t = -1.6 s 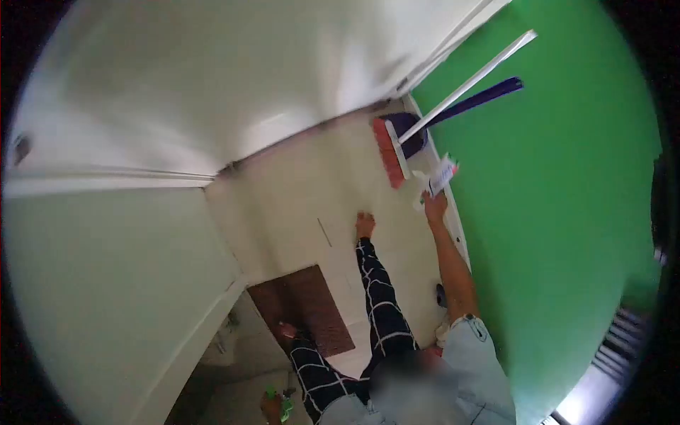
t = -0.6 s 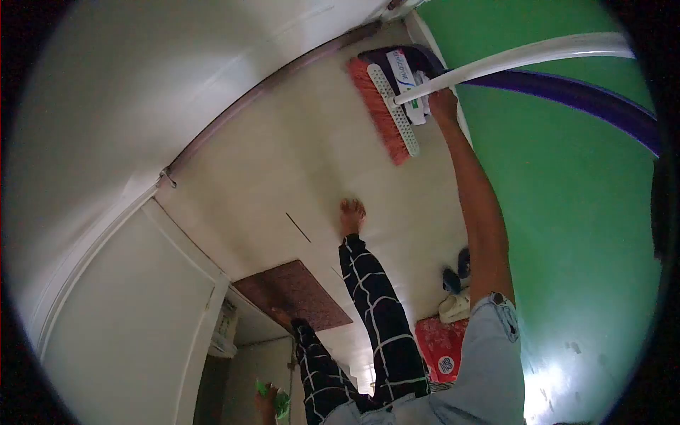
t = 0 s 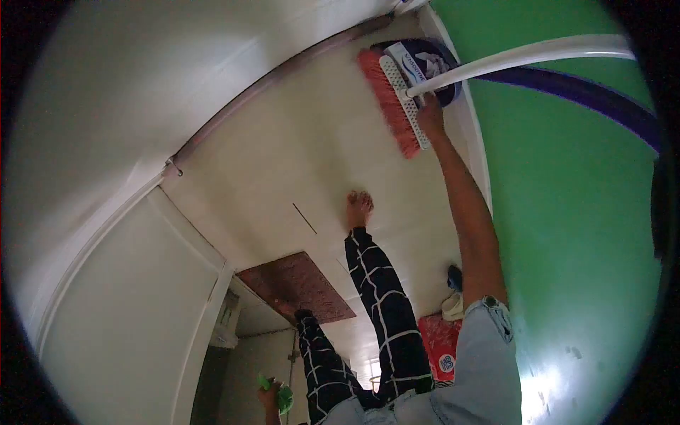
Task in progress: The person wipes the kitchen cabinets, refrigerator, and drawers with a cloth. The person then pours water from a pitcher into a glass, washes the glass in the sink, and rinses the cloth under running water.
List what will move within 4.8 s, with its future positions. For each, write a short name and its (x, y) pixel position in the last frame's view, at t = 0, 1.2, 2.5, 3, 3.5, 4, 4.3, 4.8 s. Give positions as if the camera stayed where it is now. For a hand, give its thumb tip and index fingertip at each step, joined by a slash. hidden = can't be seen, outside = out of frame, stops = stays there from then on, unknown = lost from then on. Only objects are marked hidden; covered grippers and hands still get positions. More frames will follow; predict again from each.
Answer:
green cloth: (282, 396) (305, 416) outside outside outside outside outside outside
small bin lined with a pale bag: (226, 321) (226, 321) (144, 306) (135, 310) hidden hidden hidden hidden
left hand: (278, 383)/(274, 377) (298, 414)/(297, 410) (290, 411)/(298, 408) (296, 423)/(302, 419) outside/(331, 422) outside outside outside
right hand: (422, 107)/(420, 90) (225, 407)/(220, 402) (178, 304)/(175, 296) (189, 321)/(187, 314) (237, 394)/(240, 386) (232, 408)/(232, 405) outside outside

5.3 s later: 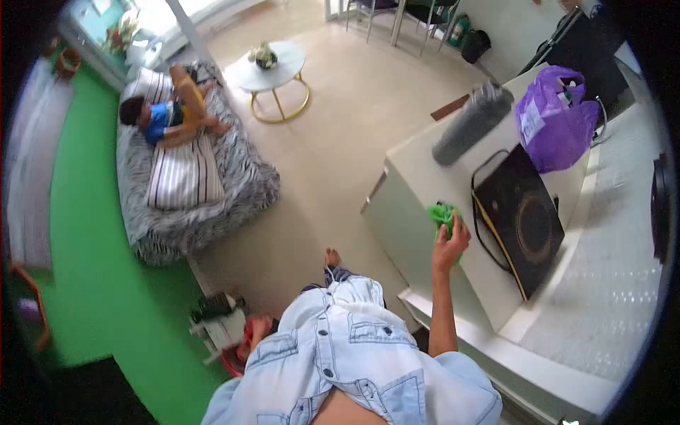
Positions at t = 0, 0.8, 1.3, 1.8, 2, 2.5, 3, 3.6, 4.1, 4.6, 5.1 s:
green cloth: (442, 218) (470, 99) (514, 92) (538, 81) (535, 65) (559, 85) (578, 121) (565, 119) (569, 117) (573, 120) (577, 129)
left hand: (272, 316)/(269, 316) (311, 48)/(311, 51) (358, 69)/(355, 73) (455, 26)/(455, 29) (510, 36)/(512, 41) (553, 63)/(555, 65) (572, 90)/(576, 92) (574, 102)/(579, 106) (586, 123)/(584, 120) (591, 118)/(590, 122) (590, 115)/(588, 119)
right hand: (444, 225)/(457, 211) (475, 96)/(494, 111) (515, 87)/(525, 99) (532, 77)/(540, 82) (531, 65)/(535, 64) (556, 83)/(561, 85) (583, 124)/(583, 124) (568, 122)/(569, 125) (582, 126)/(580, 129) (585, 129)/(584, 128) (589, 138)/(590, 140)

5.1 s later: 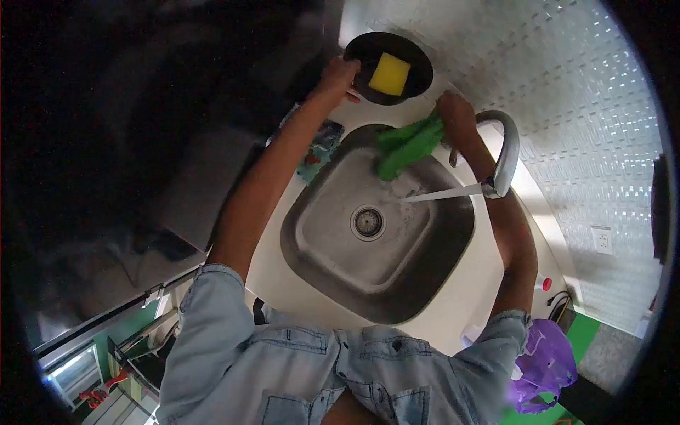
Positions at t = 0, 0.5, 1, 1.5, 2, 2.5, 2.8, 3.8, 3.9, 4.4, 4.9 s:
green cloth: (409, 146) (389, 170) (409, 189) (438, 220) (415, 205) (399, 194) (407, 210) (419, 217) (421, 219) (400, 202) (386, 191)
black bowl with yellow sponge: (388, 69) (386, 72) (417, 107) stops
left hand: (361, 64)/(350, 62) (354, 69)/(349, 67) (433, 155)/(423, 130) (409, 218)/(400, 199) (439, 182)/(426, 176) (430, 165)/(456, 153) (420, 187)/(434, 167) (418, 169)/(420, 177) (445, 185)/(441, 198) (403, 241)/(386, 235) (383, 195)/(394, 188)
right hand: (441, 108)/(440, 104) (408, 186)/(408, 182) (426, 180)/(432, 185) (482, 212)/(483, 205) (400, 205)/(428, 180) (403, 191)/(414, 180) (415, 201)/(425, 180) (446, 210)/(433, 206) (403, 231)/(407, 223) (337, 243)/(337, 236) (395, 262)/(407, 250)

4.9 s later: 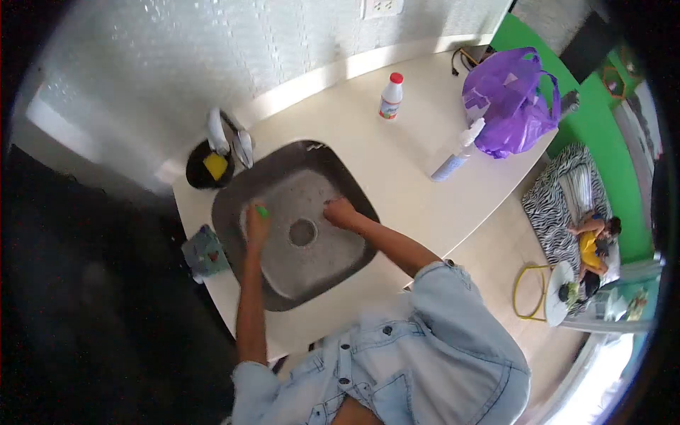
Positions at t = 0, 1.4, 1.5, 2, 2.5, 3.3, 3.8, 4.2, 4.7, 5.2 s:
green cloth: (261, 212) (330, 223) (319, 212) hidden hidden outside hidden hidden hidden hidden
left hand: (264, 216)/(261, 205) (330, 220)/(320, 204) (312, 179)/(291, 169) unknown
right hand: (323, 226)/(321, 212) (526, 117)/(524, 115) (530, 114)/(530, 113) unknown

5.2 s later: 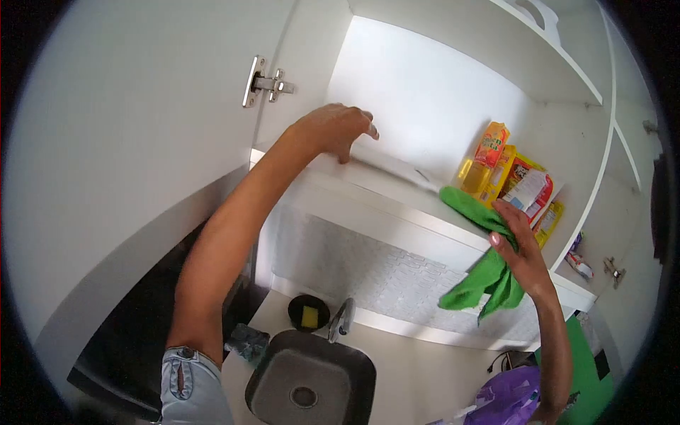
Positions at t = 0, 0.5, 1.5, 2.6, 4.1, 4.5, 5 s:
green cloth: (486, 255) (485, 246) (379, 174) (375, 165) (576, 282) (572, 296) (582, 293)
flat translucent plastic board: (388, 165) (443, 59) (354, 26) (359, 20) (416, 179) stops
left hand: (343, 154)/(372, 136) (365, 77)/(367, 65) (325, 60)/(318, 65) (320, 60)/(314, 71) (427, 177)/(438, 155) (515, 329)/(528, 308) (542, 318)/(553, 310)
right hand: (493, 238)/(494, 214) (440, 193)/(445, 191) (325, 138)/(324, 136) (325, 135)/(331, 133) (588, 264)/(591, 247) (573, 279)/(568, 270) (586, 284)/(583, 280)

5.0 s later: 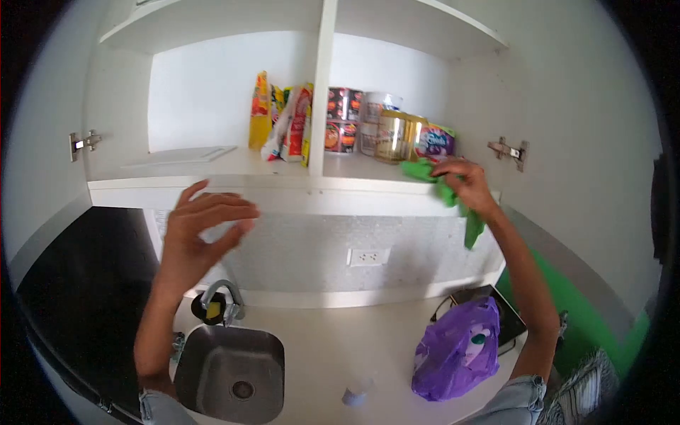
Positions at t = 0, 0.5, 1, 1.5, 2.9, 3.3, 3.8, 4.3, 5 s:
green cloth: (446, 191) (463, 196) (278, 203) (109, 266) (361, 266) (110, 176) (324, 208) (461, 195) outside
wide white cabinet door: (45, 143) (45, 143) hidden hidden (190, 138) stops
right hand: (449, 178)/(437, 175) (468, 187)/(473, 178) (265, 200)/(285, 180) (112, 258)/(104, 249) (488, 258)/(476, 208) (95, 179)/(95, 157) (334, 228)/(307, 213) (454, 181)/(456, 171) (179, 415)/(183, 406)

